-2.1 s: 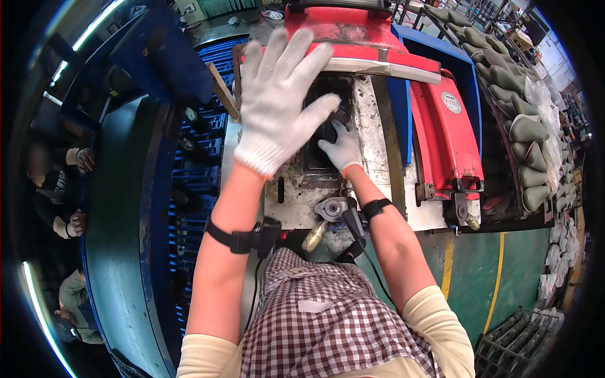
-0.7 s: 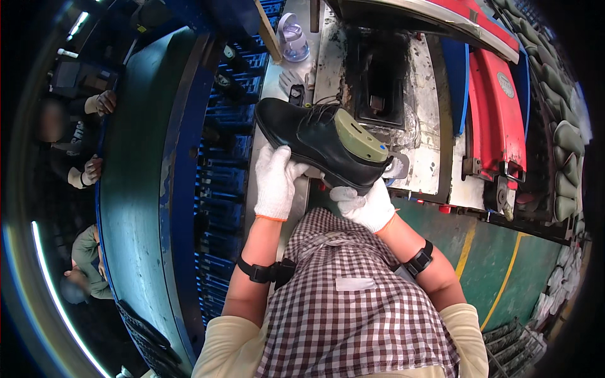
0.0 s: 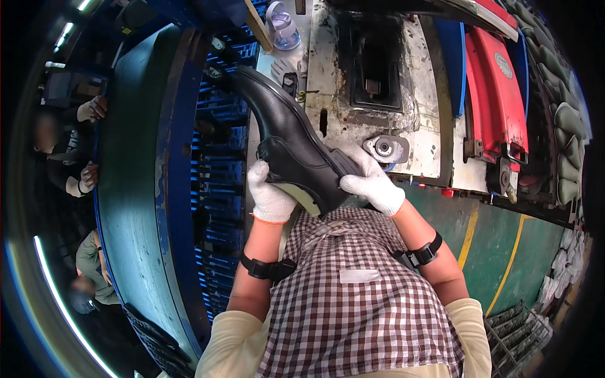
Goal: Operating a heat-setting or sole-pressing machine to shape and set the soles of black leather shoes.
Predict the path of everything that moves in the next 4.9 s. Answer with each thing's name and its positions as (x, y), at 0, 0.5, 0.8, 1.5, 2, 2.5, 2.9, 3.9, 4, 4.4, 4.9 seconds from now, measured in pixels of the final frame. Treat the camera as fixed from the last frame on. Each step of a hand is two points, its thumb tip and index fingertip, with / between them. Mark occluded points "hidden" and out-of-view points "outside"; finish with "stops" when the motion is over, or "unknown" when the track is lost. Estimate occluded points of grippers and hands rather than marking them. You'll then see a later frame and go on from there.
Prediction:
black leather shoe on green last: (291, 142) (298, 136) (298, 132) (239, 156) (209, 155) (213, 149) stops
black leather shoe on green last: hidden hidden hidden hidden hidden (197, 217) (201, 221) (379, 67) (378, 68) (375, 63) hidden
red press lid with black handle: (463, 8) (463, 8) (463, 8) (463, 8) (463, 8) (463, 8) (463, 8) (463, 8) (463, 8) outside (411, 50)
left hand: (259, 160)/(291, 127) (295, 186)/(288, 137) (326, 190)/(272, 129) (255, 179)/(234, 170) (203, 156)/(188, 164) (180, 217)/(187, 211) (187, 221)/(192, 218) (297, 54)/(251, 24) (307, 28)/outside unknown
right hand: (339, 182)/(329, 147) (338, 154)/(317, 150) (338, 154)/(319, 159) (368, 147)/(364, 137) (372, 149)/(365, 140) (373, 149)/(368, 141) (376, 148)/(370, 139) (375, 64)/(383, 43) (372, 66)/(379, 48) (361, 75)/(370, 59) (417, 145)/(414, 138)

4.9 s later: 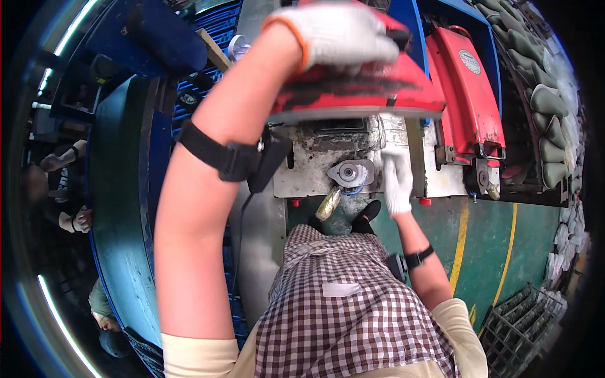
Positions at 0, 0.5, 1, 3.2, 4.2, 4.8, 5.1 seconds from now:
black leather shoe on green last: hidden hidden hidden (466, 120) (370, 158) (357, 156) (333, 163)
red press lid with black handle: (354, 76) (334, 77) stops
red press lid with black handle: (469, 94) (469, 94) (469, 94) (495, 53) (488, 45) stops
metal latch lever with brass handle: (339, 189) (334, 194) (352, 191) hidden hidden hidden hidden
left hand: (390, 64)/(375, 64) (364, 150)/(348, 145) (365, 152)/(350, 145) (513, 93)/(518, 66) (289, 109)/(300, 98) (285, 116)/(292, 105) (289, 118)/(312, 111)
right hand: (385, 162)/(382, 156) (332, 210)/(322, 206) (360, 193)/(349, 207) (474, 115)/(474, 107) (406, 174)/(369, 180) (389, 178)/(359, 179) (388, 171)/(353, 168)

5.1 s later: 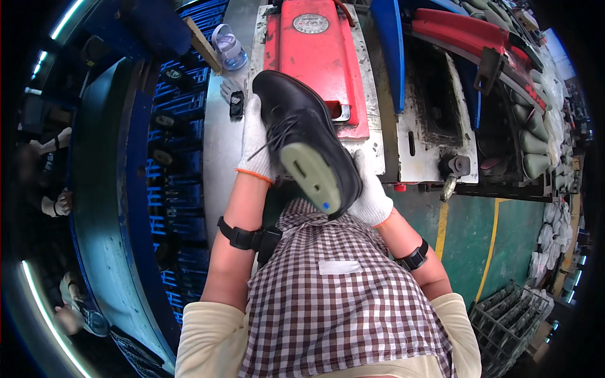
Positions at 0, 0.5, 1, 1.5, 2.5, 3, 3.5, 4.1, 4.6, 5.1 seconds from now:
black leather shoe on green last: (304, 140) (284, 146) (282, 145) (280, 157) (226, 169) (187, 192) (169, 181) (171, 174) stops
black leather shoe on green last: hidden hidden hidden hidden hidden hidden hidden (171, 241) (209, 214) (375, 110)
right hand: (359, 148)/(324, 146) (352, 153)/(312, 146) (323, 168)/(307, 157) (328, 164)/(305, 162) (263, 163)/(239, 182) (270, 193)/(268, 186) (304, 200)/(300, 196) (306, 205)/(305, 202) (274, 218)/(262, 196) (382, 176)/(393, 135)

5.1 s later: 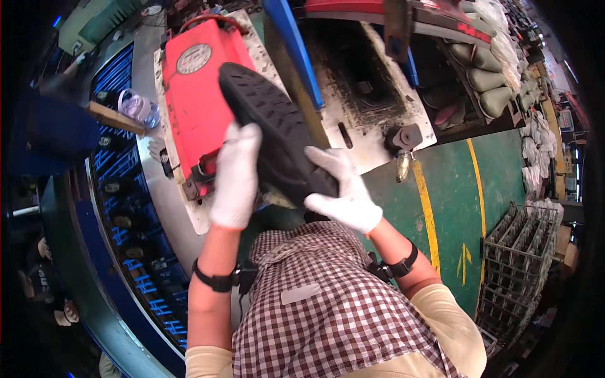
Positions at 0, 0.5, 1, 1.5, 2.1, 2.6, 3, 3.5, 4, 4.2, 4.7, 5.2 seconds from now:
black leather shoe on green last: (276, 135) (363, 85) (361, 86) (366, 85) hidden hidden hidden hidden hidden hidden hidden hidden
red press lid with black handle: (397, 11) (397, 11) (425, 7) (420, 12) (377, 44) (361, 54) stops
metal latch lever with brass handle: (263, 197) (263, 197) (263, 197) (263, 197) (263, 197) (263, 197) (263, 197) (263, 197) (262, 193) (252, 213) (236, 237) (204, 237)
metal latch lever with brass handle: (405, 157) (405, 157) (405, 157) (405, 157) (405, 157) (410, 155) (414, 145) stops
left hand: (245, 126)/(243, 112) (354, 56)/(310, 29) outside outside (416, 96)/(426, 80) (386, 121)/(397, 114) (378, 129)/(390, 112) (236, 170)/(232, 158) (257, 162)/(240, 165) (258, 161)/(242, 161) (263, 157)/(248, 157) (241, 128)/(229, 122)
right hand: (308, 203)/(309, 150) (367, 77)/(374, 59) (359, 87)/(367, 64) (364, 93)/(368, 68) (407, 161)/(404, 161) (423, 166)/(411, 171) (433, 164)/(425, 162) (322, 181)/(318, 185) (263, 201)/(267, 201) (256, 208)/(262, 220) (254, 205)/(255, 218) (253, 217)/(261, 219)

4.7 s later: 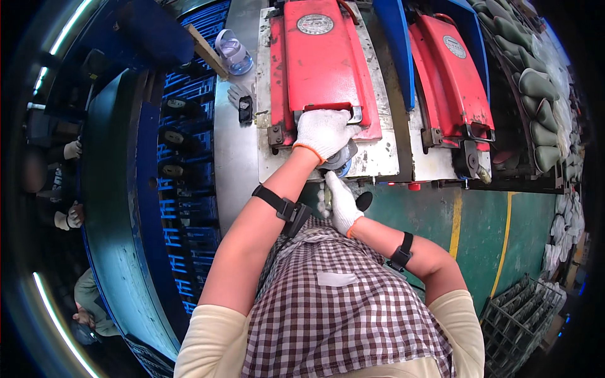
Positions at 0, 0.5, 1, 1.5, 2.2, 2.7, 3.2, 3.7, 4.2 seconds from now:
black leather shoe on green last: hidden hidden (321, 84) (346, 93) (319, 177) (305, 179) (310, 190) (325, 195) (335, 207)
red press lid with black handle: (321, 66) (329, 51) outside outside stops
metal latch lever with brass handle: (329, 180) (318, 160) stops
left hand: (357, 129)/(341, 125) (363, 90)/(349, 83) outside (274, 61)/(269, 30) (252, 128)/(279, 114) (221, 146)/(257, 118) (249, 160)/(277, 137) (281, 179)/(286, 142) (302, 185)/(300, 153)
right hand: (328, 172)/(322, 185) (324, 182)/(326, 189) (317, 89)/(339, 68) (377, 105)/(363, 92) (376, 190)/(351, 180) (354, 177)/(334, 178) (362, 182)/(339, 176) (364, 188)/(344, 184) (363, 191)/(340, 190)

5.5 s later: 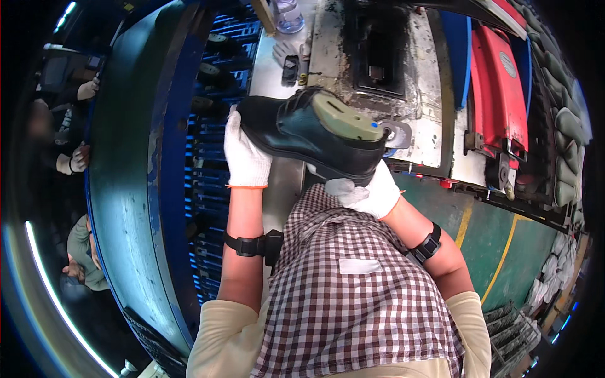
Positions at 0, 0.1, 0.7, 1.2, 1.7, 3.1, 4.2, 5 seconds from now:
black leather shoe on green last: (312, 132) (308, 133) (277, 126) (250, 151) (199, 136) (231, 109) hidden hidden
black leather shoe on green last: hidden hidden hidden hidden hidden (355, 72) (382, 47) hidden
red press lid with black handle: (496, 11) (496, 11) hidden hidden hidden hidden outside (387, 39)
metal latch lever with brass handle: (395, 136) (395, 136) (395, 136) (395, 136) (395, 136) (395, 136) (395, 136) (378, 146)
left hand: (234, 112)/(246, 100) (227, 115)/(239, 101) (265, 148)/(281, 135) (241, 147)/(242, 147) (189, 141)/(181, 148) (331, 48)/(343, 52) outside (405, 113)/(391, 105)
right hand: (354, 136)/(316, 143) (349, 140)/(313, 144) (319, 142)/(306, 126) (375, 116)/(376, 100) (379, 122)/(376, 114) (366, 96)/(378, 64) (396, 77)/(412, 64) (370, 154)/(346, 148)

